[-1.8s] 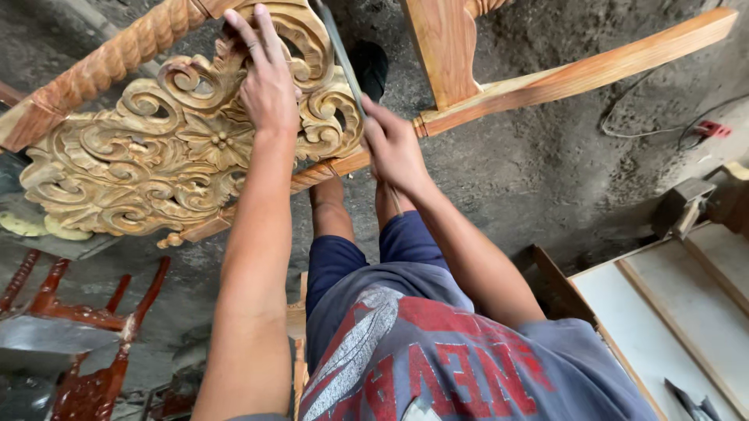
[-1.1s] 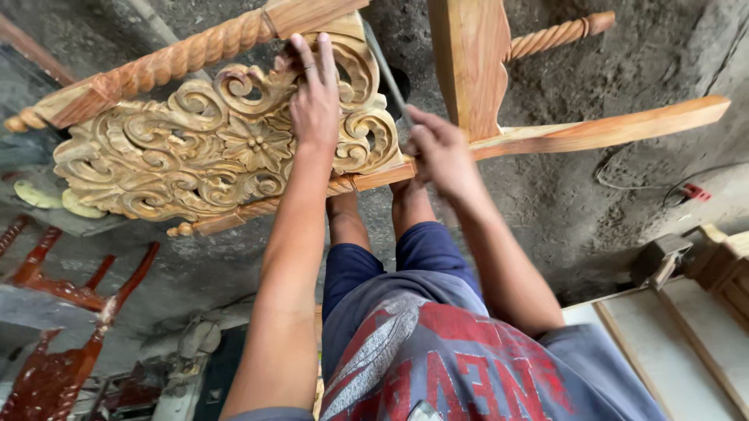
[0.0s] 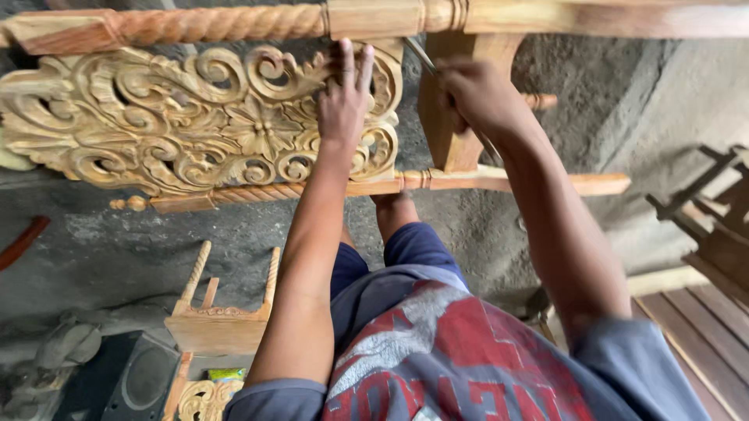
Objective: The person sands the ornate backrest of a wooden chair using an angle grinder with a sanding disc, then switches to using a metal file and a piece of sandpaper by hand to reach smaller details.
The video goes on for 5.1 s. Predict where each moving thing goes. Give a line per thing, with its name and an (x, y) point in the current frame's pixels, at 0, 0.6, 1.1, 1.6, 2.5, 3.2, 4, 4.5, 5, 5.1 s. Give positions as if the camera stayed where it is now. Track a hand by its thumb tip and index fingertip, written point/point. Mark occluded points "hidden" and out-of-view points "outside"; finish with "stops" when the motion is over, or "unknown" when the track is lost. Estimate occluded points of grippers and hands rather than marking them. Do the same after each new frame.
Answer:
carved wooden chair: (363, 117) (366, 120) (360, 124) (356, 128) (352, 124) (344, 133) (354, 116) (351, 122) stops
metal file: (451, 96) (416, 117) (418, 120) (466, 172) (416, 168) (431, 181) (419, 172) (411, 151) (392, 163) (383, 164)
left hand: (342, 96)/(372, 46) (334, 93)/(365, 39) (338, 93)/(358, 43) (335, 93)/(356, 46) (336, 79)/(356, 30) (338, 92)/(352, 44) (335, 74)/(352, 36) (330, 81)/(351, 34) (332, 93)/(350, 41) (334, 91)/(351, 38)
right hand: (449, 77)/(436, 80) (417, 98)/(404, 98) (412, 161)/(415, 136) (474, 203)/(466, 182) (422, 175)/(414, 159) (438, 192)/(431, 175) (425, 187)/(414, 169) (413, 156)/(406, 144) (399, 157)/(390, 157) (381, 175)/(380, 157)

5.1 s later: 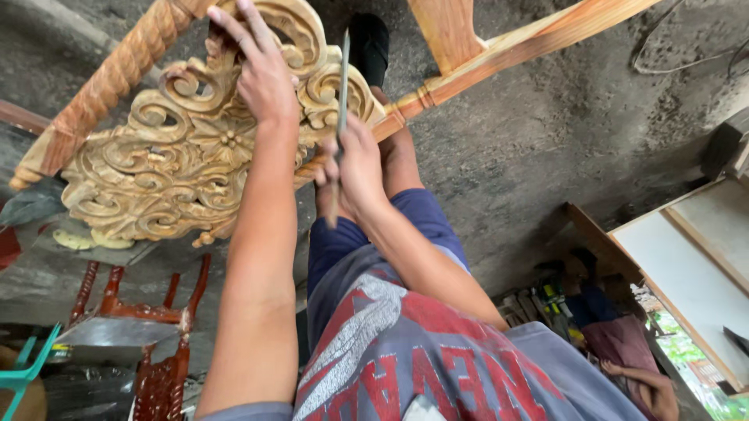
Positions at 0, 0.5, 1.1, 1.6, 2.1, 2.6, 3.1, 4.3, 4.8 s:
carved wooden chair: (304, 94) (293, 88) (298, 87) (296, 93) (296, 90) (298, 96) (295, 97) (287, 102) (286, 94)
metal file: (341, 123) (321, 71) (353, 75) (338, 128) (418, 124) (354, 86) (353, 87) (377, 97) (409, 119)
left hand: (272, 67)/(234, 3) (273, 62)/outside (282, 65)/outside (286, 67)/outside (273, 60)/outside (242, 57)/outside (254, 61)/(227, 2) (260, 75)/(217, 6) (255, 61)/(214, 2)
right hand: (345, 136)/(334, 117) (319, 94)/(331, 77) (344, 111)/(357, 81) (336, 180)/(343, 144) (433, 144)/(415, 117) (350, 114)/(346, 99) (364, 91)/(350, 85) (393, 115)/(379, 92) (418, 137)/(403, 118)

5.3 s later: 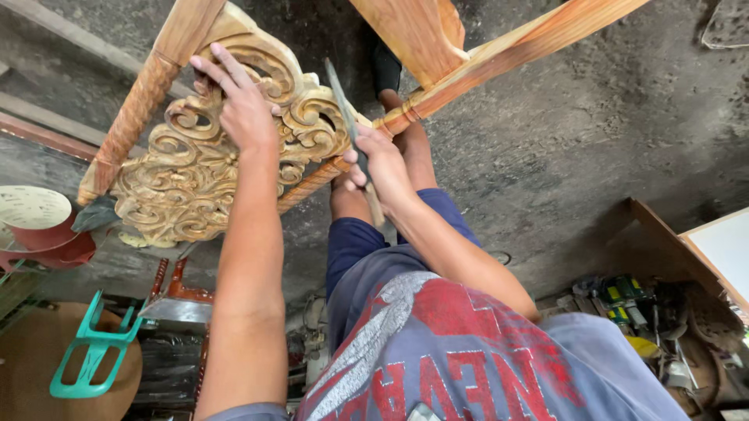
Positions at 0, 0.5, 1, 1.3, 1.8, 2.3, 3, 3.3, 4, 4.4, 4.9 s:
carved wooden chair: (288, 117) (290, 122) (302, 97) (275, 92) (275, 92) (275, 92) (275, 92) (275, 92) (291, 93) (290, 96) (296, 98)
metal file: (355, 138) (304, 127) (338, 140) (303, 179) (121, 199) hidden hidden hidden hidden hidden hidden
small piece of sandpaper: hidden hidden hidden hidden hidden hidden (275, 201) (325, 164) (339, 97) (349, 92) (327, 70)
left hand: (262, 95)/(209, 47) (253, 94)/(216, 52) (246, 74)/(219, 24) (231, 150)/(211, 145) (286, 259)/(284, 255) (255, 251)/(264, 241) (260, 211)/(270, 204) (300, 180)/(309, 173) (301, 128)/(261, 110) (307, 122)/(257, 110) (315, 124)/(263, 110)
right hand: (362, 138)/(344, 123) (301, 120)/(290, 113) (359, 180)/(355, 153) (336, 215)/(324, 191) (144, 203)/(134, 200) (54, 216)/(40, 191) (278, 199)/(278, 190) (336, 162)/(333, 148) (344, 100)/(315, 93) (354, 101)/(327, 97) (350, 79)/(316, 87)

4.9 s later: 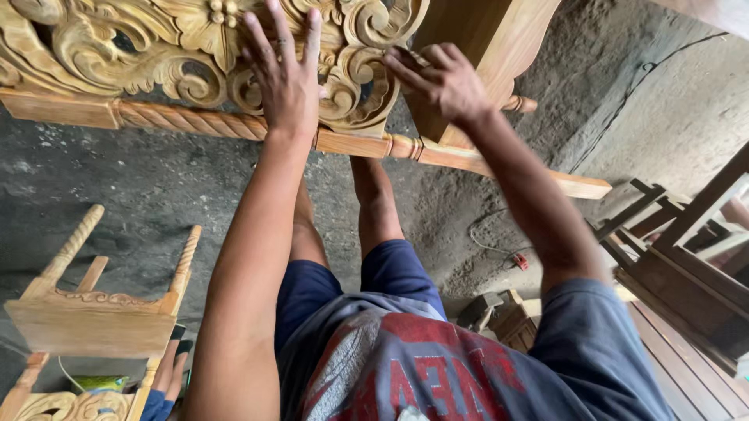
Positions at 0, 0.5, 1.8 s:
carved wooden chair: (337, 41) (332, 39) (321, 37)
small piece of sandpaper: (412, 58) (456, 40) hidden
left hand: (319, 79)/(315, 12) (298, 67)/(308, 6) (7, 68)/(19, 68)
right hand: (417, 84)/(389, 58) (456, 51)/(445, 25) outside

